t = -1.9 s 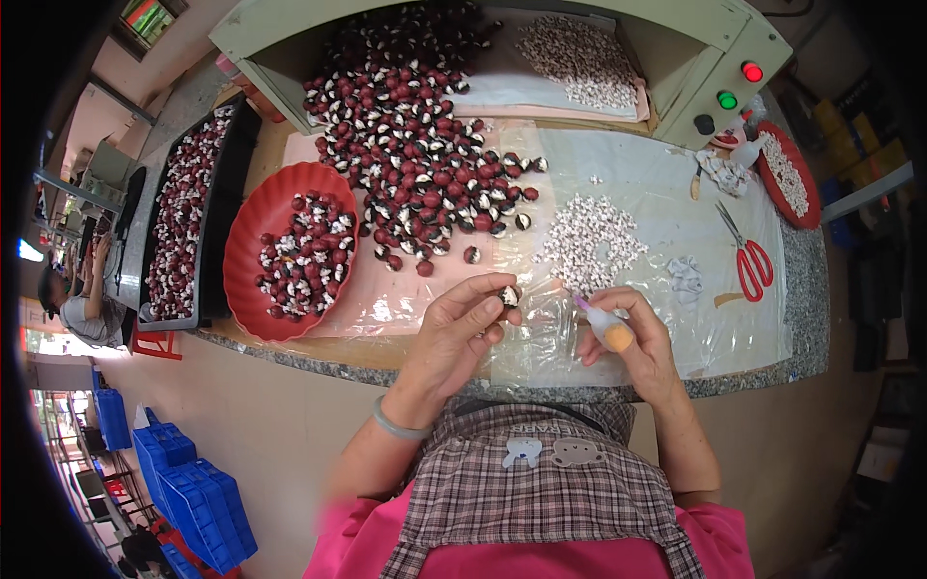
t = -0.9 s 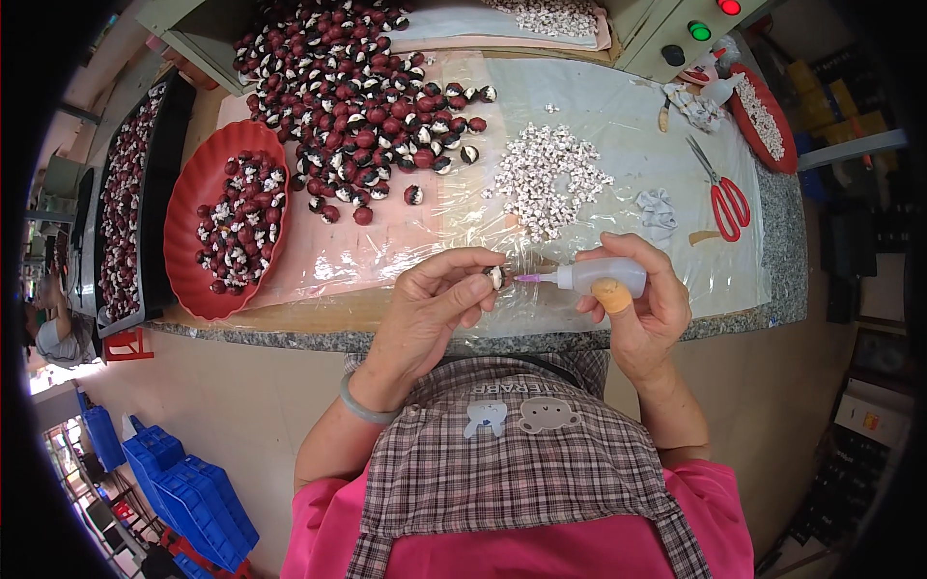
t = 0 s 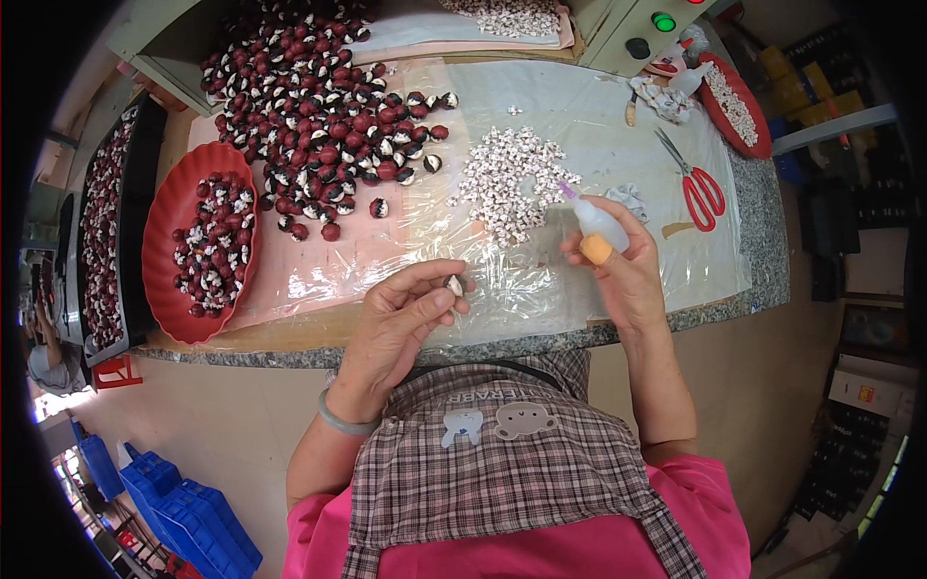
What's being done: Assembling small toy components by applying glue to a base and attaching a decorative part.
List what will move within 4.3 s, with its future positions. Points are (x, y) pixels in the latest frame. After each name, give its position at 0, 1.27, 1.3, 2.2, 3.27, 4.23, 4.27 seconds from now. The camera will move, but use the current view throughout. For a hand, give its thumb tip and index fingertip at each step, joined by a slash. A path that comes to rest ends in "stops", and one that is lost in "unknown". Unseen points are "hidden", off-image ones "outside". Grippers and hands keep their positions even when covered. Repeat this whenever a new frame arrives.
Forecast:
glue bottle with purple nozzle: (598, 223) (562, 271) (561, 273) (540, 295) (562, 272) (564, 291) (562, 291)
red, black and white toy base: (453, 287) (472, 289) (473, 290) (474, 294) (430, 284) hidden hidden
red, black and white toy base: (380, 207) (380, 207) (380, 207) (380, 207) (451, 275) (466, 292) (465, 292)
small white decorative part: hidden (508, 274) (504, 278) (485, 291) hidden hidden hidden
left hand: (445, 294)/(458, 264) (470, 295)/(483, 270) (471, 296)/(484, 271) (470, 304)/(479, 281) (443, 286)/(457, 252) (461, 290)/(467, 273) (461, 290)/(467, 274)
right hand: (586, 237)/(598, 203) (518, 279)/(518, 267) (514, 283)/(515, 271) (497, 297)/(490, 274) (551, 280)/(550, 253) (550, 303)/(568, 250) (548, 304)/(567, 251)

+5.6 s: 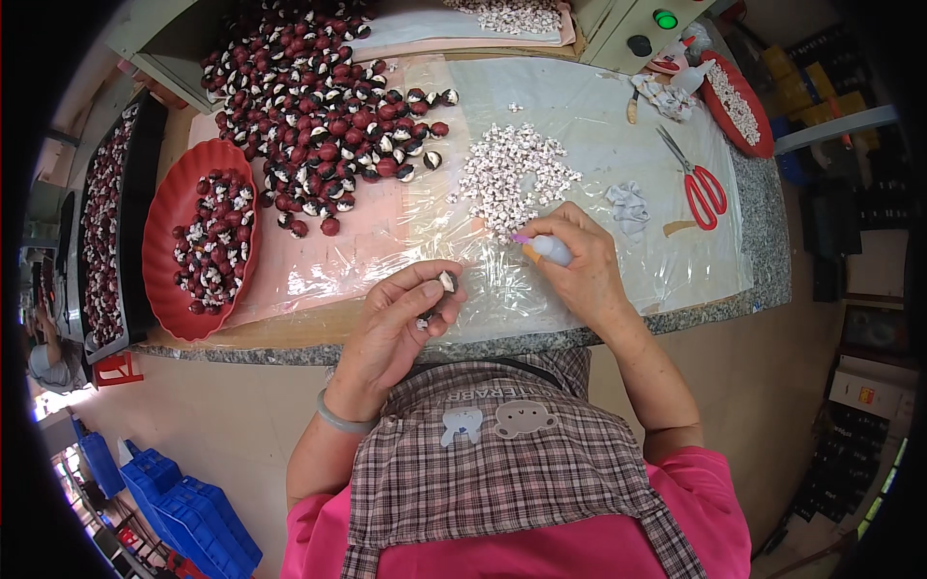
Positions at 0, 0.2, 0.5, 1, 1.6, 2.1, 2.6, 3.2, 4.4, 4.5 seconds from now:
glue bottle with purple nozzle: (549, 249) (537, 255) (527, 256) (555, 261) (544, 279) (541, 298) (553, 246) (426, 260) (428, 288) (427, 287)
red, black and white toy base: (426, 317) (424, 319) (423, 323) (431, 315) (441, 305) hidden hidden hidden hidden hidden
red, black and white toy base: (446, 282) (446, 283) (450, 288) (465, 287) (474, 290) (475, 294) hidden hidden hidden hidden
left hand: (435, 285)/(455, 268) (436, 285)/(455, 268) (437, 290)/(457, 270) (460, 296)/(469, 268) (472, 307)/(478, 275) (472, 305)/(482, 277) (211, 256)/(208, 229) (446, 284)/(424, 213) (440, 296)/(439, 254) (440, 295)/(439, 253)
right hand: (534, 250)/(536, 234) (534, 256)/(526, 237) (528, 262)/(525, 243) (513, 273)/(509, 268) (502, 288)/(503, 283) (499, 293)/(499, 290) (540, 269)/(523, 230) (425, 280)/(420, 232) (456, 25)/outside (456, 28)/outside

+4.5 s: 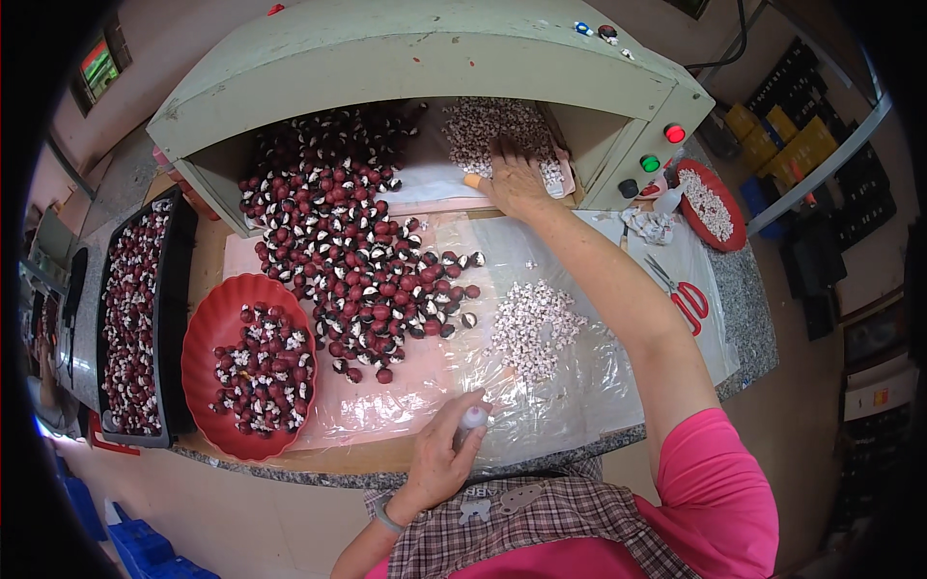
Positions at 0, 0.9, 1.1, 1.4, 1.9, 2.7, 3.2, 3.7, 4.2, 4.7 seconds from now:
glue bottle with purple nozzle: (471, 423) (510, 421) (551, 401) (570, 415) (585, 408) (587, 437) (578, 442) (611, 380) (570, 358) (575, 408)
red, black and white toy base: (468, 320) (468, 320) (468, 320) (479, 359) (499, 427) (502, 442) (505, 442) (496, 436) (495, 436) (505, 436)
left hand: (482, 429)/(479, 395) (517, 442)/(481, 376) (480, 401)/(481, 362) (466, 330)/(483, 312) (496, 434)/(504, 411) (501, 450)/(504, 425) (502, 448)/(507, 426) (491, 445)/(496, 422) (491, 443)/(495, 420) (504, 445)/(505, 419)
right hand: (472, 178)/(500, 141) (512, 437)/(501, 407) (550, 416)/(536, 385) (575, 426)/(562, 392) (590, 417)/(583, 390) (588, 444)/(597, 395) (573, 448)/(585, 408) (600, 397)/(606, 371) (562, 360)/(564, 345) (541, 422)/(540, 414)

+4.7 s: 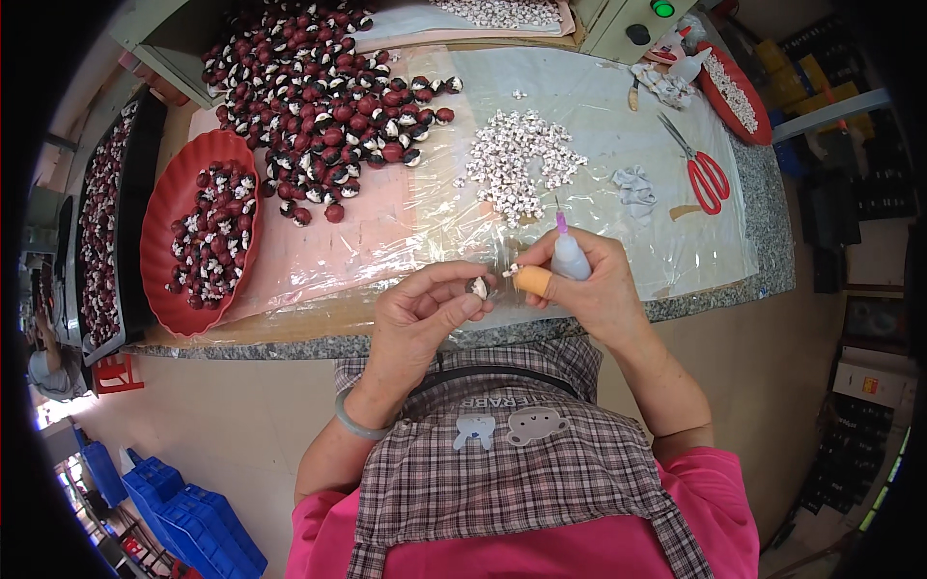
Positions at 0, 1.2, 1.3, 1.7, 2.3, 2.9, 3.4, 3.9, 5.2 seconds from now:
glue bottle with purple nozzle: (569, 256) (575, 268) (575, 270) (572, 273) (581, 257) (575, 278) (582, 272) (599, 222) (561, 271)
red, black and white toy base: (477, 288) (351, 258) (321, 255) (324, 244) hidden hidden hidden hidden hidden
red, black and white toy base: (335, 213) (335, 213) (335, 213) (352, 217) (462, 277) (471, 281) (472, 283) (459, 280) (479, 285)
small white decorative part: (510, 269) (331, 256) (319, 255) (331, 254) hidden hidden hidden hidden hidden
left hand: (474, 299)/(478, 265) (375, 262)/(378, 235) (345, 239)/(339, 219) (358, 225)/(348, 201) (452, 283)/(462, 252) (463, 291)/(475, 260) (463, 291)/(477, 261) (448, 289)/(463, 261) (475, 291)/(488, 266)
right hand: (524, 271)/(523, 261) (525, 283)/(523, 250) (532, 283)/(529, 256) (536, 287)/(545, 249) (561, 282)/(584, 219) (570, 286)/(586, 229) (578, 282)/(592, 225) (571, 228)/(577, 211) (524, 281)/(519, 267)

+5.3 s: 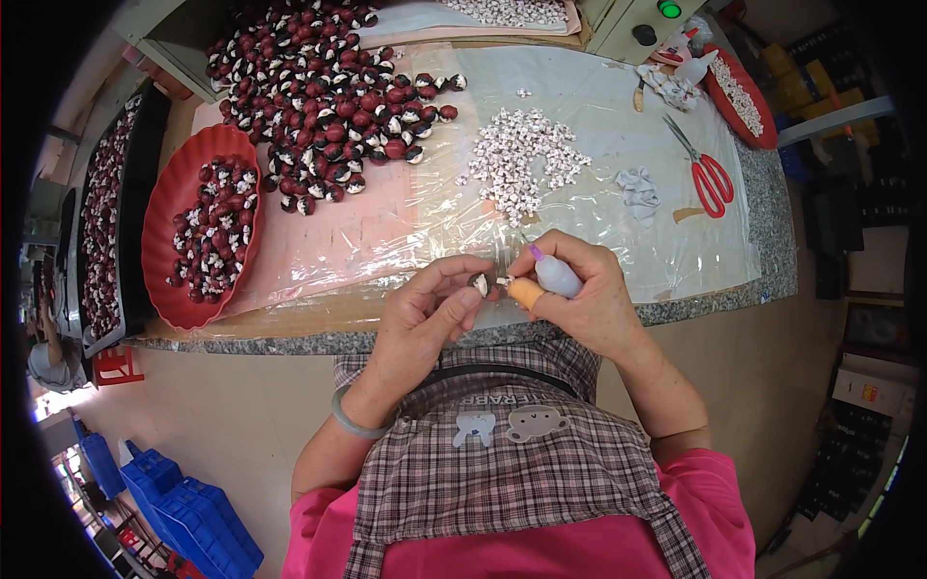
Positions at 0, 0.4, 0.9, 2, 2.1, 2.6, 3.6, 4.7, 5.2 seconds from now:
glue bottle with purple nozzle: (556, 275) (551, 294) (542, 307) (580, 267) (577, 258) (593, 247) (581, 286) (562, 213) (554, 219)
red, black and white toy base: (479, 285) (482, 287) (481, 289) (390, 237) (406, 268) (440, 272) (452, 283) (432, 279) hidden
red, black and white toy base: hidden hidden hidden (407, 199) (412, 234) (469, 272) (485, 282) (459, 277) (462, 275)
small white decorative part: (504, 281) (498, 289) (488, 289) (383, 248) (398, 284) (422, 281) (438, 287) hidden hidden
left hand: (474, 291)/(488, 265) (480, 297)/(489, 270) (480, 301)/(491, 275) (394, 193)/(415, 188) (389, 220)/(426, 215) (469, 281)/(473, 245) (480, 288)/(491, 262) (451, 281)/(466, 256) (453, 277)/(471, 259)
right hand: (519, 288)/(515, 272) (516, 294)/(519, 280) (499, 303)/(505, 286) (542, 278)/(546, 245) (559, 267)/(562, 236) (587, 251)/(594, 221) (567, 300)/(587, 240) (555, 215)/(555, 194) (544, 225)/(535, 206)

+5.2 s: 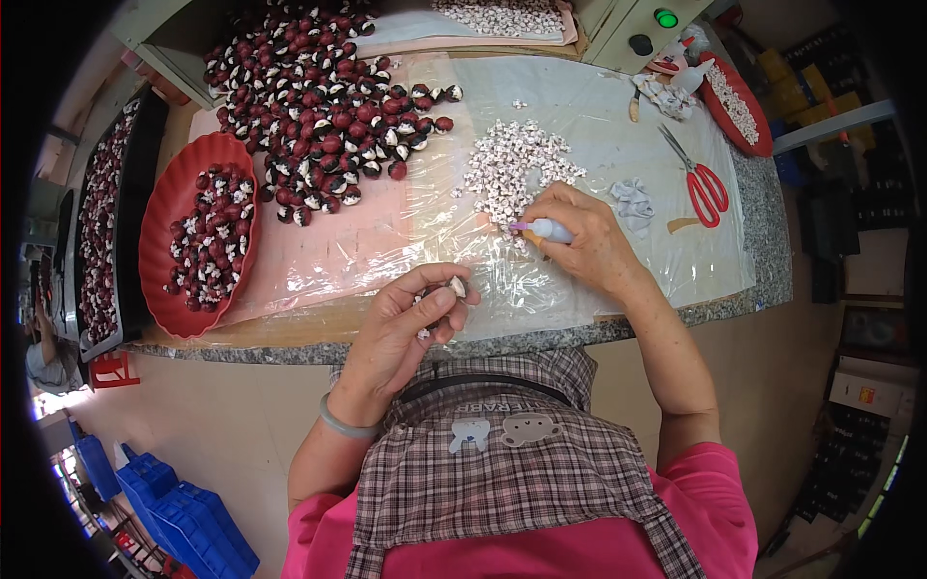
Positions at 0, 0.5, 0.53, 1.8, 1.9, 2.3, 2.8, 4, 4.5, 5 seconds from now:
glue bottle with purple nozzle: (549, 230) (579, 267) (576, 272) (555, 318) (559, 308) (552, 309) (549, 315) (582, 295) (567, 280) (579, 280)
red, black and white toy base: (458, 287) (483, 292) (484, 293) (488, 302) (483, 295) (483, 297) (485, 300) hidden hidden hidden
red, black and white toy base: hidden hidden hidden hidden hidden hidden hidden hidden (414, 250) (467, 293)
small white decorative part: hidden (522, 279) (518, 284) (497, 301) (498, 295) (498, 296) (499, 299) hidden hidden hidden
left hand: (448, 289)/(467, 271) (472, 293)/(494, 273) (473, 294)/(494, 275) (487, 315)/(498, 283) (483, 309)/(491, 272) (483, 307)/(492, 278) (485, 310)/(494, 281) (328, 203)/(336, 176) (411, 264)/(418, 233) (460, 302)/(468, 272)
right hand: (539, 237)/(531, 218) (535, 279)/(528, 269) (532, 283)/(524, 273) (510, 311)/(510, 297) (512, 307)/(511, 287) (505, 307)/(509, 283) (508, 310)/(512, 289) (535, 296)/(538, 277) (558, 289)/(556, 257) (564, 293)/(581, 243)

